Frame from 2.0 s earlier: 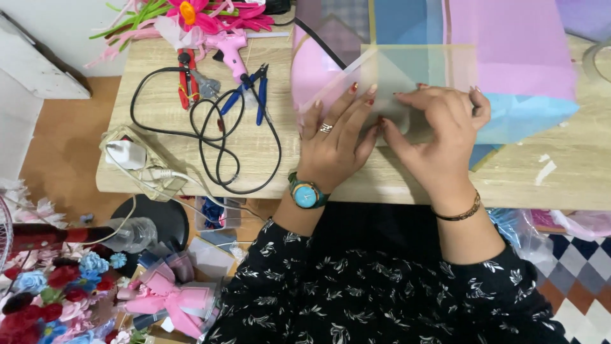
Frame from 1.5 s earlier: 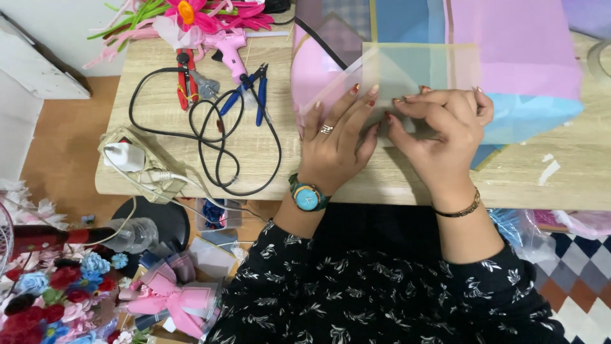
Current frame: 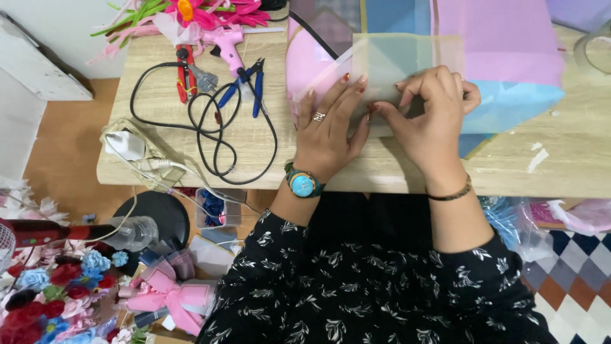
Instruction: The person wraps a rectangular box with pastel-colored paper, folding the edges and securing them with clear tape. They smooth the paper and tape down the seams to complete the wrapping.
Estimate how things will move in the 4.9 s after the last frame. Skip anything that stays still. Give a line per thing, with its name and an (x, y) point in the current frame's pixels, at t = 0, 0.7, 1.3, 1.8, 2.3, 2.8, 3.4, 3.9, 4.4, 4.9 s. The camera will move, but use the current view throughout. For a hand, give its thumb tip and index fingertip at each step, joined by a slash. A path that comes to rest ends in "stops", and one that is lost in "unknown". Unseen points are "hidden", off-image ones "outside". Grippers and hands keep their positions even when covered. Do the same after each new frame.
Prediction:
translucent yellow paper sheet: (406, 73) (405, 70) (404, 72) (405, 71) (405, 71) (403, 68) (404, 66) (395, 81) stops
small strip of tape: hidden hidden hidden hidden hidden hidden hidden outside (567, 110) (543, 113)
left hand: (364, 110)/(361, 90) (368, 112)/(361, 86) (367, 110)/(361, 86) (371, 109)/(360, 85) (372, 108)/(359, 85) (372, 108)/(360, 86) (373, 108)/(360, 85) (483, 169)/(486, 163) (538, 182)/(544, 192) (515, 172)/(523, 182)
right hand: (372, 98)/(405, 103) (378, 95)/(407, 89) (375, 95)/(400, 85) (382, 94)/(392, 89) (378, 93)/(380, 92) (387, 86)/(385, 83) (382, 86)/(386, 84) (600, 106)/(602, 113) (568, 109)/(566, 109) (549, 118)/(547, 110)

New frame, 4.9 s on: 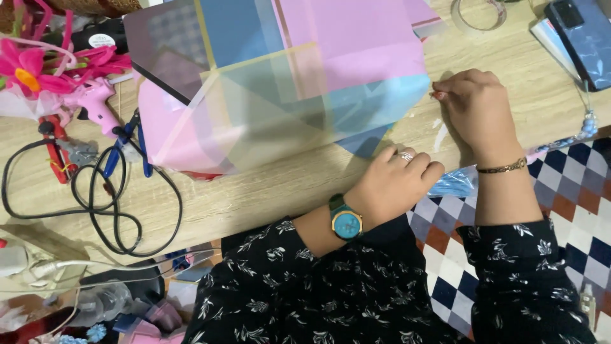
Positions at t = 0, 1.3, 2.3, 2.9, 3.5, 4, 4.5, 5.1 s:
small strip of tape: (435, 90) (401, 130) (397, 142) (382, 159) (374, 168) (370, 163) (375, 166) (447, 102)
left hand: (418, 163)/(426, 173) (384, 159)/(392, 135) (385, 174)/(389, 150) (377, 169)/(383, 159) (374, 169)/(366, 154) (363, 160)/(357, 144) (371, 169)/(373, 162) (330, 161)/(313, 150)
right hand: (442, 93)/(438, 86) (414, 126)/(400, 129) (407, 137)/(400, 139) (380, 156)/(390, 148) (368, 168)/(377, 165) (375, 167)/(379, 157) (368, 169)/(379, 165) (452, 105)/(456, 101)

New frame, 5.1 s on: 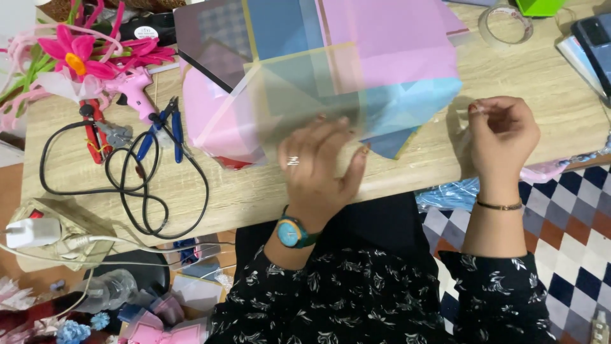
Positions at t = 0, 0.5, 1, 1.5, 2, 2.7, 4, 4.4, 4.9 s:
translucent yellow paper sheet: (307, 96) (308, 96) (307, 99) (306, 101) (303, 101) (304, 100) (321, 95) stops
small strip of tape: (475, 103) (463, 97) (490, 99) (463, 92) (467, 87) (467, 87) hidden hidden hidden
left hand: (363, 147)/(348, 136) (329, 128)/(301, 99) (326, 128)/(301, 103) (326, 129)/(300, 103) (321, 130)/(297, 105) (275, 112)/(249, 96) (335, 35)/(319, 44) (338, 53)/(311, 47) (335, 43)/(316, 49)
right hand: (478, 107)/(483, 102) (476, 110)/(467, 95) (496, 104)/(490, 97) (467, 112)/(462, 97) (468, 110)/(482, 94) (476, 106)/(482, 97) (367, 41)/(342, 10) (373, 36)/outside (370, 50)/outside

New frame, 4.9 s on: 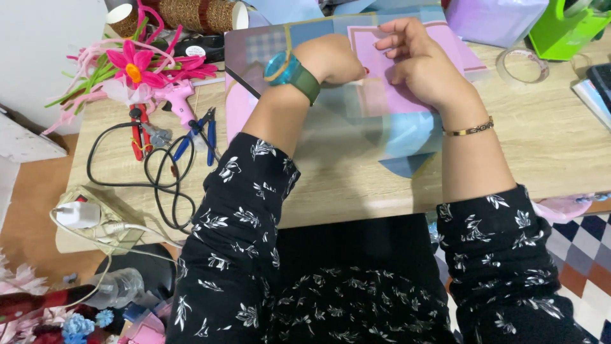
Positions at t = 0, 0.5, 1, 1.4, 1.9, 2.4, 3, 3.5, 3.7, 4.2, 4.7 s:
translucent yellow paper sheet: (344, 117) (355, 112) (357, 112) (357, 113) (342, 118) (344, 119) (340, 122) (338, 123) (340, 124) stops
left hand: (366, 71)/(348, 76) (376, 52)/(355, 71) (379, 57)/(359, 66) (350, 62)/(352, 67) (339, 67)/(340, 70) (356, 83)/(352, 63) (367, 84)/(350, 81) (371, 80)/(352, 84) (373, 85)/(367, 85) (376, 75)/(355, 86) (372, 72)/(363, 79)
right hand: (398, 80)/(383, 30) (402, 77)/(388, 28) (397, 75)/(387, 29) (393, 77)/(381, 35) (387, 81)/(374, 47) (389, 83)/(367, 65) (383, 82)/(366, 75) (390, 83)/(371, 66) (390, 81)/(381, 66) (398, 79)/(385, 62) (395, 79)/(381, 64)

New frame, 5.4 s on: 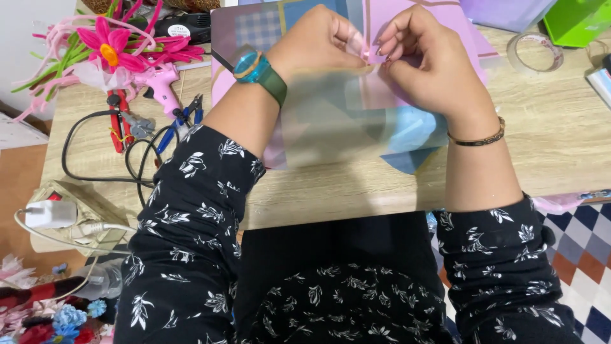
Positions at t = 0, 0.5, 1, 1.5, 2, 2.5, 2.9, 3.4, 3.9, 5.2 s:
left hand: (370, 67)/(369, 61) (373, 57)/(369, 60) (372, 61)/(356, 60) (366, 60)/(364, 63) (365, 62)/(349, 65) (369, 61)/(353, 66) (377, 61)/(334, 53) (372, 59)/(338, 57) (368, 59)/(343, 60) (358, 45)/(339, 58)
right hand: (394, 66)/(386, 43) (390, 59)/(384, 42) (391, 62)/(381, 42) (388, 58)/(377, 47) (375, 70)/(383, 38) (368, 69)/(383, 31) (373, 60)/(387, 28) (382, 46)/(377, 30) (386, 63)/(370, 32) (378, 55)/(376, 37)

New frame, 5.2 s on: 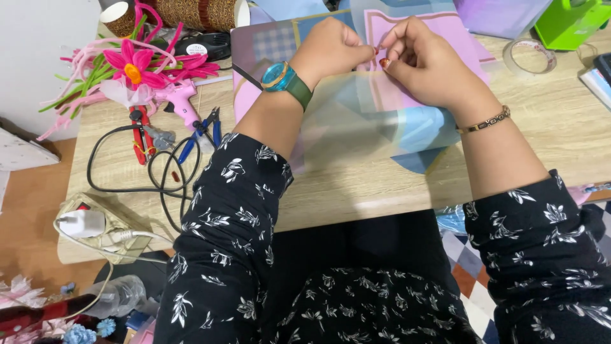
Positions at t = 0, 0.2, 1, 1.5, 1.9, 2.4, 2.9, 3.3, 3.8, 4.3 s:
translucent yellow paper sheet: (349, 118) (350, 119) (351, 120) (350, 119) (350, 117) (348, 116) (366, 148) (376, 148) (337, 136) (337, 136)
small strip of tape: hidden hidden hidden hidden hidden (402, 57) (411, 48) (433, 36) (557, 43) (494, 111)
left hand: (368, 56)/(350, 68) (366, 56)/(348, 69) (367, 52)/(359, 71) (370, 50)/(362, 70) (369, 51)/(362, 71) (350, 90)/(348, 64) (398, 112)/(392, 67) (414, 127)/(383, 90) (493, 204)/(494, 201) (488, 206)/(507, 168)
right hand: (387, 64)/(385, 49) (390, 64)/(383, 52) (399, 66)/(376, 61) (397, 65)/(390, 69) (415, 61)/(416, 69) (419, 59)/(418, 67) (426, 55)/(417, 54) (448, 27)/(448, 29) (561, 40)/(572, 51) (500, 114)/(514, 111)

